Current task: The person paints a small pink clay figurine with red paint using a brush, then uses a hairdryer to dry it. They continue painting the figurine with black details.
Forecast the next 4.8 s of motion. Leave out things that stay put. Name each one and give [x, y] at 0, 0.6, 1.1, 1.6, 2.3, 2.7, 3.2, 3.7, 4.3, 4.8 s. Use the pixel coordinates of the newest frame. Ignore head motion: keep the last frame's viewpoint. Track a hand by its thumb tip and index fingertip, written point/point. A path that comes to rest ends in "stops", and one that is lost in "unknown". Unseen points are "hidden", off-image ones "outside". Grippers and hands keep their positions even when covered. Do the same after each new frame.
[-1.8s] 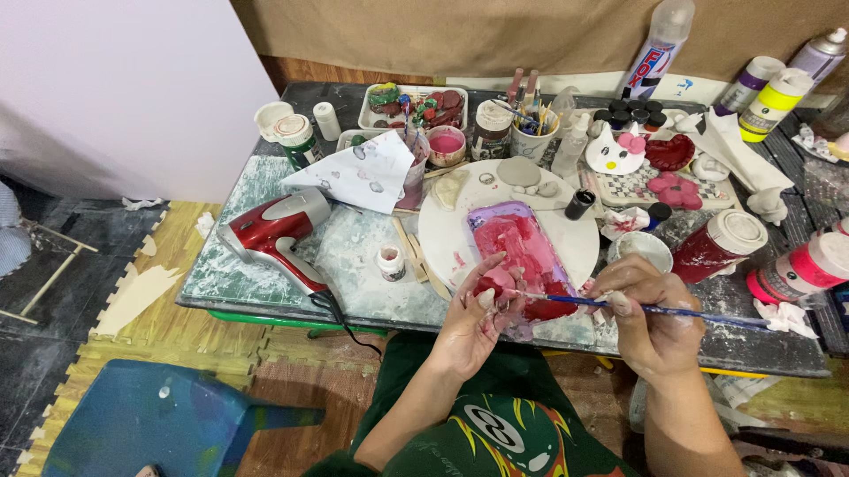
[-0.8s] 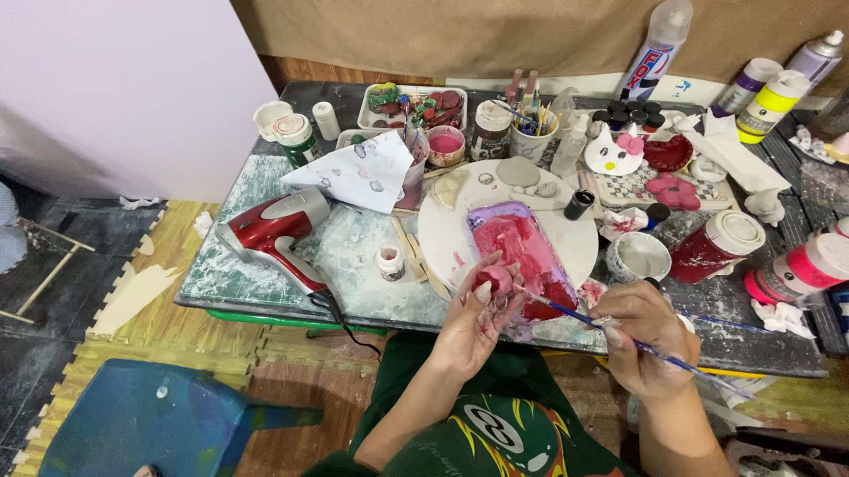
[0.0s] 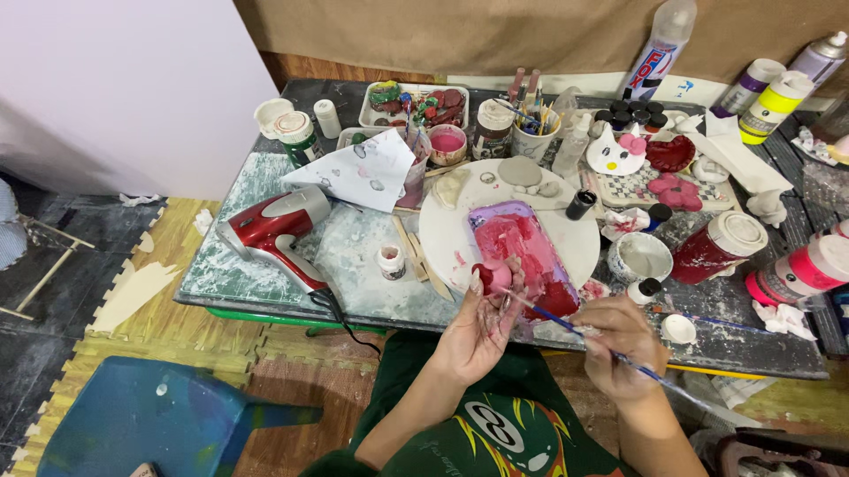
pink and red clay figurine: [494, 276] [490, 273] [485, 272] [487, 274] [483, 268] [470, 264] [464, 260] [457, 263] [400, 263] [269, 279]
long blue paintbrush: [617, 354] [577, 357] [604, 364] [585, 354] [644, 273] [633, 274] [591, 247] [574, 234] [559, 218] [559, 218]
left hand: [473, 277]/[504, 270] [468, 278]/[498, 271] [463, 272]/[503, 265] [464, 274]/[504, 266] [490, 285]/[454, 241] [477, 281]/[445, 238] [470, 275]/[440, 234] [463, 280]/[431, 239] [410, 277]/[361, 242] [292, 284]/[213, 279]
right hand: [588, 333]/[600, 335] [557, 355]/[577, 350] [587, 363]/[588, 356] [559, 354]/[572, 341] [671, 272]/[660, 278] [657, 266]/[648, 280] [608, 250]/[608, 249] [585, 243]/[587, 234] [590, 235]/[590, 226] [372, 322]/[366, 290]

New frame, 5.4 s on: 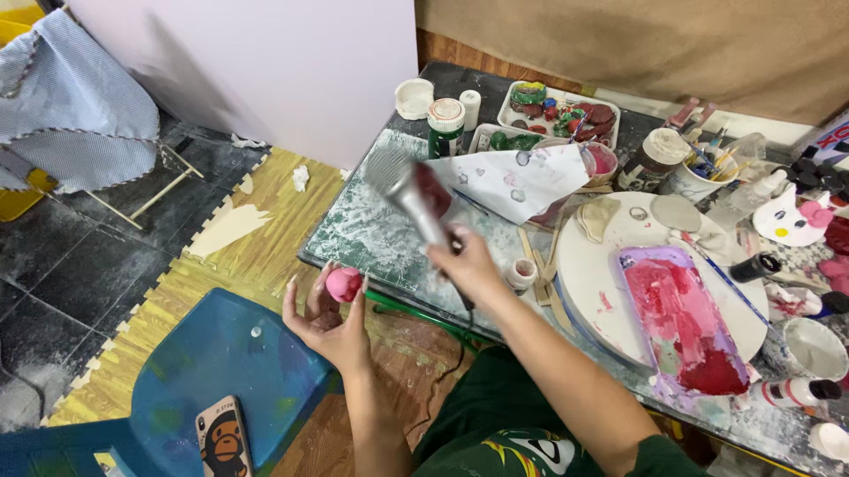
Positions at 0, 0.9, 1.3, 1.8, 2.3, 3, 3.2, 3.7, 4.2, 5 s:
pink and red clay figurine: [345, 284] [613, 271] [642, 278] [636, 279] [630, 284] [617, 282] [612, 283] [620, 286] [554, 270] [390, 267]
red and silver hairdryer: [418, 196] outside outside outside [818, 294] [730, 291] [717, 303] [736, 300] [795, 236] [458, 204]
left hand: [363, 286]/[294, 283] [616, 289]/[588, 241] [640, 298]/[624, 246] [631, 298]/[616, 244] [628, 303]/[617, 251] [626, 305]/[608, 248] [628, 305]/[606, 248] [629, 306]/[605, 246] [557, 289]/[517, 238] [407, 273]/[339, 259]
right hand: [426, 252]/[431, 237] outside outside outside [800, 357]/outside [780, 354]/[848, 340] [776, 365]/[843, 322] [799, 351]/outside [749, 327]/[813, 263] [459, 245]/[462, 246]

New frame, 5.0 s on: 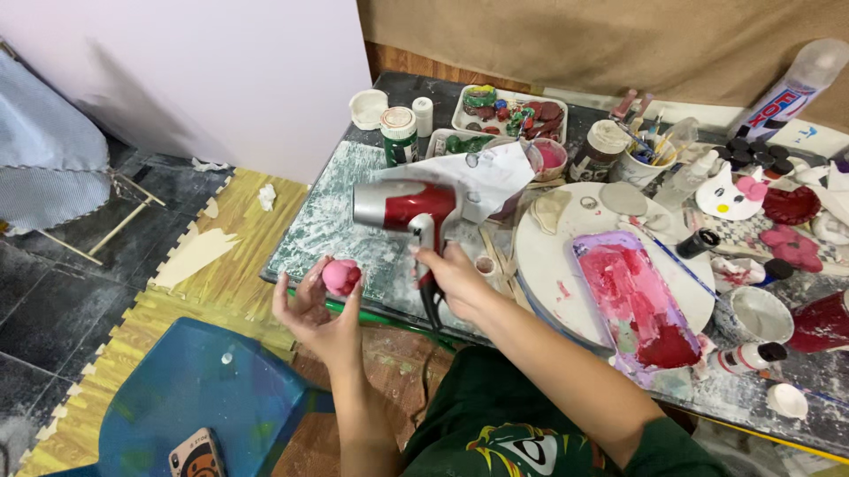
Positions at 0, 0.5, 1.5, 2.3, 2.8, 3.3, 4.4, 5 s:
pink and red clay figurine: [341, 277] [367, 272] [384, 261] [375, 253] [380, 257] [431, 235] [485, 239] [515, 247]
folded printed paper sheet: [471, 176] [471, 176] [440, 167] [477, 66] stops
thin blue paintbrush: [411, 195] [411, 195] [411, 195] [411, 195] [461, 151] [549, 72] [503, 136] [503, 136]
red paintbrush: hidden hidden hidden hidden hidden hidden [529, 132] [699, 118]
left hand: [359, 282]/[286, 274] [383, 279]/[321, 264] [398, 273]/[344, 247] [389, 263]/[335, 240] [393, 270]/[342, 242] [443, 249]/[396, 213] [493, 259]/[456, 209] [525, 266]/[485, 216]
right hand: [412, 249]/[417, 250] [446, 269]/[449, 231] [462, 146]/[458, 136] [408, 164]/[406, 157] [398, 195]/[398, 188] [547, 59]/[551, 61] [554, 109]/[557, 105] [741, 111]/[758, 119]

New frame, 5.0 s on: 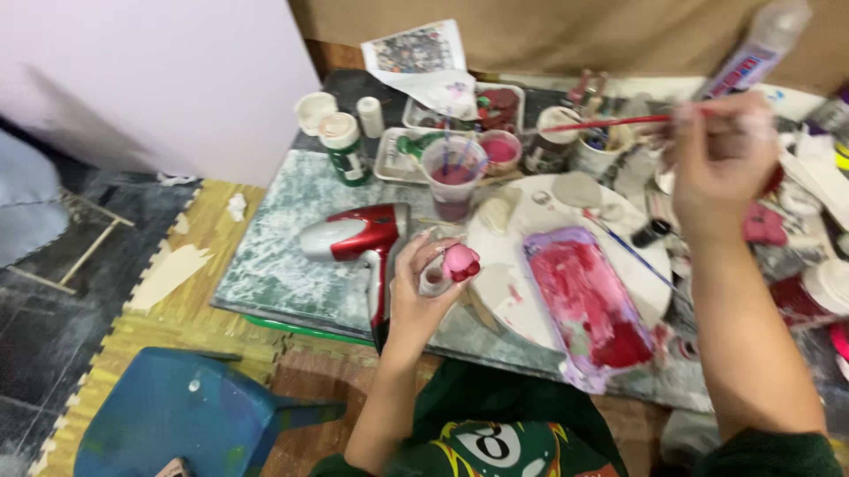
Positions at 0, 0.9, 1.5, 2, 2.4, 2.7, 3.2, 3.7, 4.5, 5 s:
pink and red clay figurine: [460, 262] [553, 317] [550, 317] [548, 319] [544, 318] [544, 319] [546, 315] [552, 317] [589, 264] [723, 162]
red paintbrush: [637, 121] [744, 391] [734, 395] [755, 403] [752, 403] [759, 410] [745, 406] [748, 417] [825, 387] outside
left hand: [474, 281]/[427, 233] [560, 337]/[526, 280] [559, 337]/[525, 281] [556, 335]/[521, 282] [552, 336]/[519, 282] [553, 335]/[520, 282] [552, 333]/[520, 279] [558, 334]/[526, 280] [589, 287]/[568, 222] [704, 196]/[719, 103]
right hand: [677, 113]/[694, 121] [761, 386]/[764, 393] [744, 393]/[730, 391] [786, 411]/[761, 406] [776, 408]/[754, 405] [786, 417]/[762, 411] [772, 417]/[755, 416] [781, 422]/[761, 429] outside/[841, 400] outside

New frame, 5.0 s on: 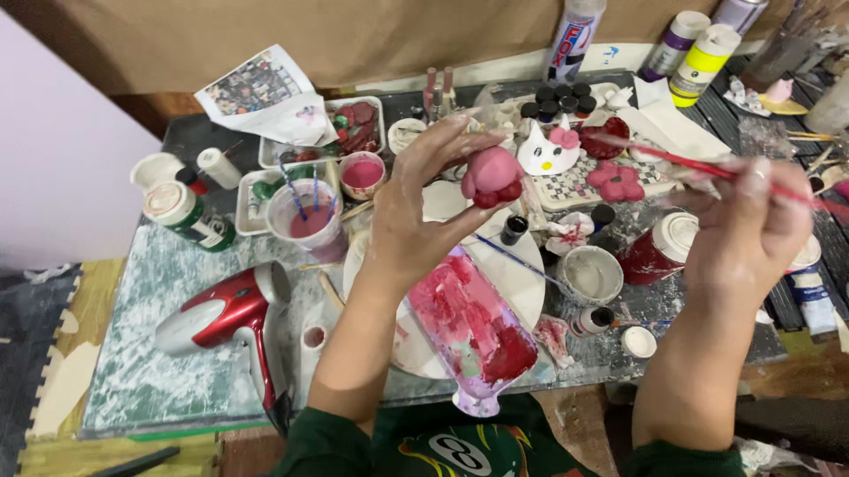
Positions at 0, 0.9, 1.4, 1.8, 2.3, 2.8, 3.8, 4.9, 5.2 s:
pink and red clay figurine: [492, 176] [426, 165] [418, 156] [424, 159] [409, 163] [412, 167] [424, 164] [461, 172] [458, 174]
red paintbrush: [716, 170] [762, 310] [529, 158] [545, 164] [546, 215] [563, 178] [599, 211] [572, 188] [563, 189]
small white cap: [638, 342] [667, 286] [504, 188] [484, 199] stops
small blue paint bottle with black cap: [601, 216] [601, 216] [601, 216] [601, 216] [601, 216] [556, 207] [514, 198] stops
left hand: [498, 207]/[455, 125] [441, 189]/[376, 114] [435, 184]/[369, 102] [441, 186]/[378, 109] [423, 192]/[354, 121] [427, 194]/[357, 118] [438, 189]/[381, 114] [463, 200]/[443, 122] [462, 199]/[439, 122]
right hand: [759, 178]/[730, 174] [654, 306]/[751, 302] [519, 207]/[523, 174] [524, 197]/[531, 168] [545, 259]/[543, 219] [551, 218]/[554, 185] [582, 217]/[586, 189] [549, 199]/[555, 191] [544, 200]/[548, 191]

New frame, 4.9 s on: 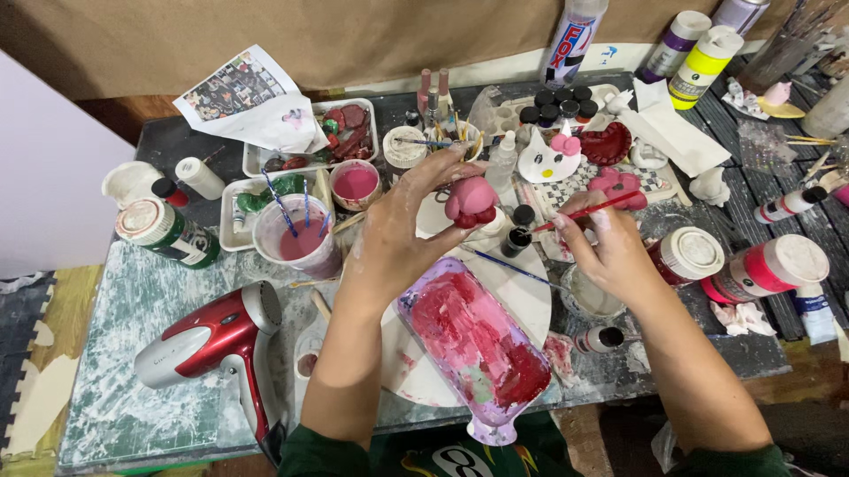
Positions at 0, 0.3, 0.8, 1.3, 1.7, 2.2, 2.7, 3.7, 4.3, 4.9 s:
pink and red clay figurine: [472, 201] [469, 203] [466, 202] [467, 202] [466, 203] [461, 203] [459, 200] [485, 215] [497, 219] [510, 234]
red paintbrush: [586, 211] [576, 210] [603, 198] [574, 207] [628, 186] [605, 201] [603, 191] [740, 233] [666, 279] [687, 271]
left hand: [473, 230]/[454, 148] [471, 229]/[450, 148] [472, 227]/[445, 146] [472, 229]/[445, 148] [469, 230]/[447, 150] [465, 232]/[440, 147] [460, 231]/[432, 150] [479, 246]/[456, 166] [488, 249]/[474, 185] [499, 263]/[488, 185]
right hand: [562, 221]/[568, 213] [555, 221]/[561, 212] [575, 204]/[583, 205] [553, 218]/[560, 213] [609, 181]/[610, 186] [574, 203]/[582, 205] [571, 198]/[578, 199] [712, 234]/[724, 221] [647, 268]/[654, 270] [710, 276]/[691, 262]

